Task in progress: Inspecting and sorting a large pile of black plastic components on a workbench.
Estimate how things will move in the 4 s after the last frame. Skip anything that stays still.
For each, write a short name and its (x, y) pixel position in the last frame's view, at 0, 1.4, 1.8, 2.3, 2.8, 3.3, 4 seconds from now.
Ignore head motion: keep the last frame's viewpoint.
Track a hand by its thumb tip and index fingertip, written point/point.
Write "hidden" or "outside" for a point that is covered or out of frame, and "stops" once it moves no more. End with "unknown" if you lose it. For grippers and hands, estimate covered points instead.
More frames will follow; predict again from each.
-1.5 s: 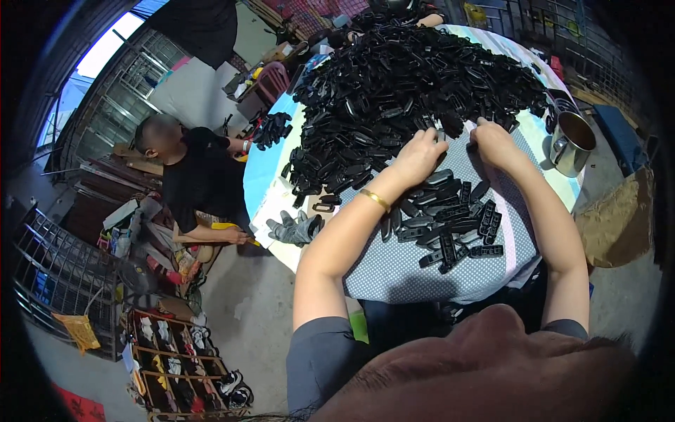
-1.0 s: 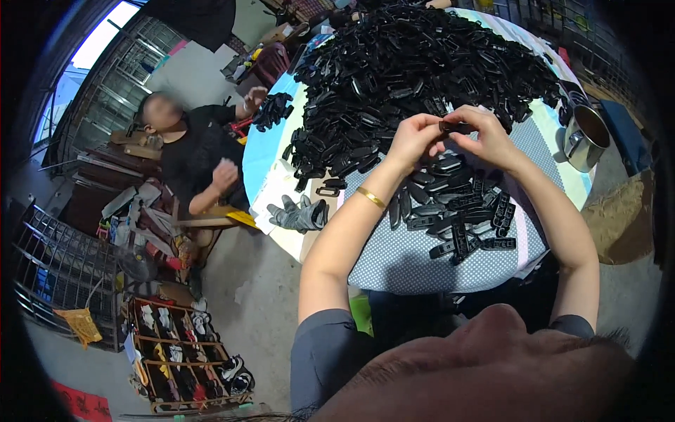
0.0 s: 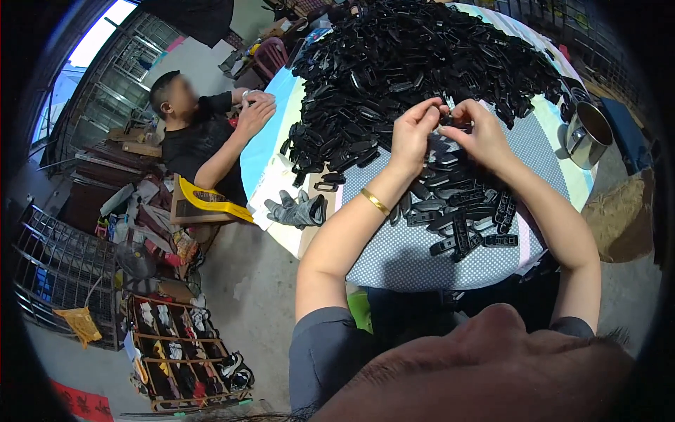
black plastic clip: hidden (430, 119) (419, 125) (442, 127) stops
left hand: (435, 111)/(440, 102) (425, 126)/(427, 106) (419, 110)/(423, 111) (450, 133)/(450, 117) (442, 128)/(441, 110) (442, 127)/(440, 110) (437, 117)/(445, 111)
right hand: (446, 129)/(450, 115) (447, 132)/(434, 124) (444, 149)/(437, 137) (462, 108)/(456, 91) (454, 116)/(453, 120) (452, 118)/(452, 120) (445, 138)/(450, 128)

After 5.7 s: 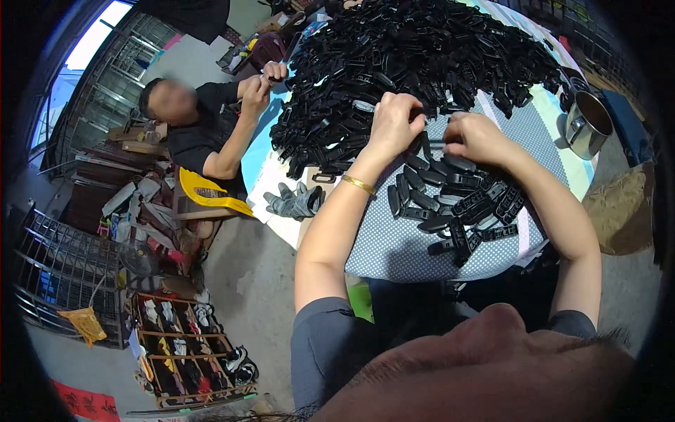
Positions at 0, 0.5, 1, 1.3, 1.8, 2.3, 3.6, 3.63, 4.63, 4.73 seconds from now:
black plastic clip: (416, 113) (433, 103) (438, 102) (437, 105) (442, 104) (445, 112) (447, 113) (447, 118) hidden hidden
black plastic oval frame: (440, 142) (451, 106) (448, 111) (445, 109) hidden hidden hidden hidden hidden hidden
left hand: (419, 117)/(416, 107) (428, 105)/(430, 92) (425, 101)/(428, 87) (430, 102)/(425, 85) (436, 105)/(437, 91) (438, 105)/(445, 97) (468, 117)/(467, 119) (467, 121)/(465, 124) (412, 127)/(411, 114) (422, 116)/(417, 109)
right hand: (450, 147)/(450, 134) (453, 99)/(451, 117) (451, 103)/(450, 117) (448, 107)/(447, 119) (443, 111)/(440, 107) (441, 126)/(446, 117) (454, 114)/(433, 85) (458, 103)/(442, 80) (470, 130)/(469, 120) (474, 128)/(472, 119)

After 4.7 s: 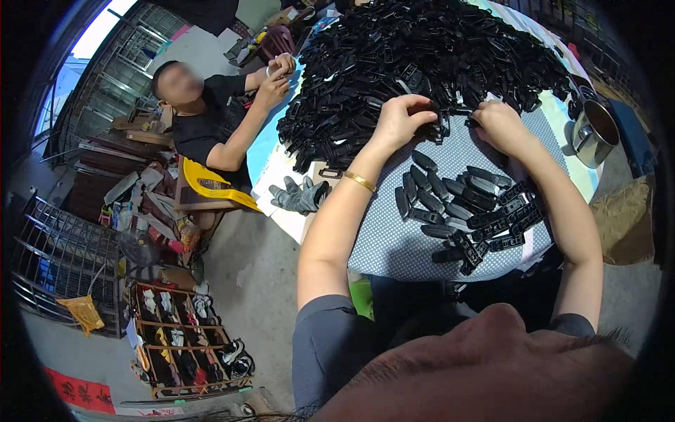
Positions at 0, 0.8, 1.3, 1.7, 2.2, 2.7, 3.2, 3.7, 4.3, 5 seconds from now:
black plastic clip: (426, 110) (449, 107) (451, 112) (452, 116) (469, 170) hidden hidden hidden hidden hidden
black plastic clip: hidden hidden hidden hidden (503, 95) (457, 133) (451, 151) (457, 156) (462, 151) (444, 106)
left hand: (429, 116)/(425, 109) (447, 114)/(445, 97) (440, 102)/(447, 93) (441, 105)/(450, 99) (477, 154)/(479, 150) (449, 128)/(457, 126) (448, 138)/(458, 146) (454, 143)/(469, 153) (461, 135)/(467, 145) (446, 109)/(445, 108)
right hand: (481, 131)/(479, 121) (457, 118)/(454, 101) (450, 129)/(450, 116) (452, 132)/(458, 119) (504, 108)/(505, 93) (466, 137)/(461, 123) (468, 149)/(462, 139) (465, 134)/(461, 143) (472, 128)/(474, 134) (470, 99)/(466, 93)

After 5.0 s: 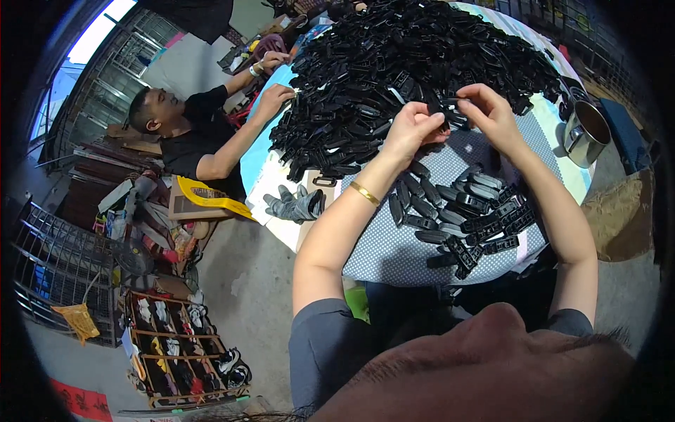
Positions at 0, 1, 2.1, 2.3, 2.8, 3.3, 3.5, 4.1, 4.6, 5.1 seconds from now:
black plastic clip: (436, 112) (444, 112) (469, 167) hidden hidden hidden hidden hidden hidden hidden
black plastic oval frame: hidden hidden (452, 115) (453, 116) (467, 112) (458, 104) (452, 108) (446, 119) (446, 115) hidden
black plastic clip: hidden hidden hidden hidden hidden (412, 96) (436, 109) (442, 116) stops
left hand: (437, 115)/(436, 114) (437, 117)/(436, 101) (476, 170)/(476, 156) (473, 168)/(475, 161) (411, 85)/(401, 84) (417, 96)/(408, 88) (431, 106)/(435, 103) (438, 117)/(441, 108) (439, 108)/(447, 100) (447, 120)/(445, 110)
right hand: (461, 104)/(458, 98) (451, 125)/(452, 112) (462, 128)/(463, 112) (463, 126)/(467, 117) (474, 118)/(478, 116) (462, 104)/(461, 101) (453, 107)/(447, 107) (449, 113)/(449, 109) (446, 125)/(444, 120) (463, 122)/(454, 111)

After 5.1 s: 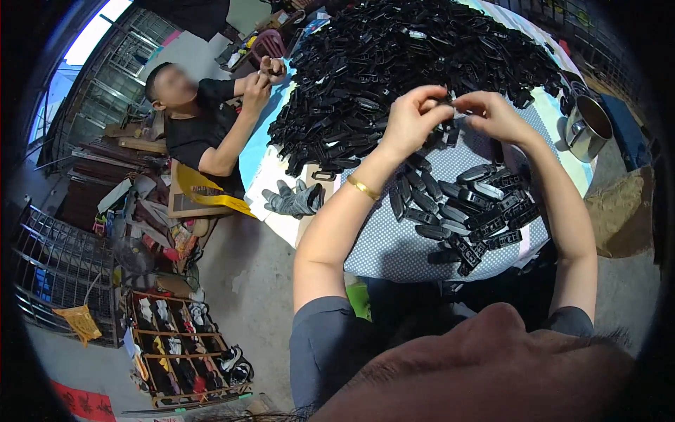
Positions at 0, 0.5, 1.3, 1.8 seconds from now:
left hand: (449, 114)/(447, 103) (427, 115)/(428, 105) (463, 150)/(458, 136) (451, 125)/(446, 116)
right hand: (464, 116)/(455, 105) (466, 145)/(463, 132) (470, 115)/(466, 106) (462, 109)/(452, 91)

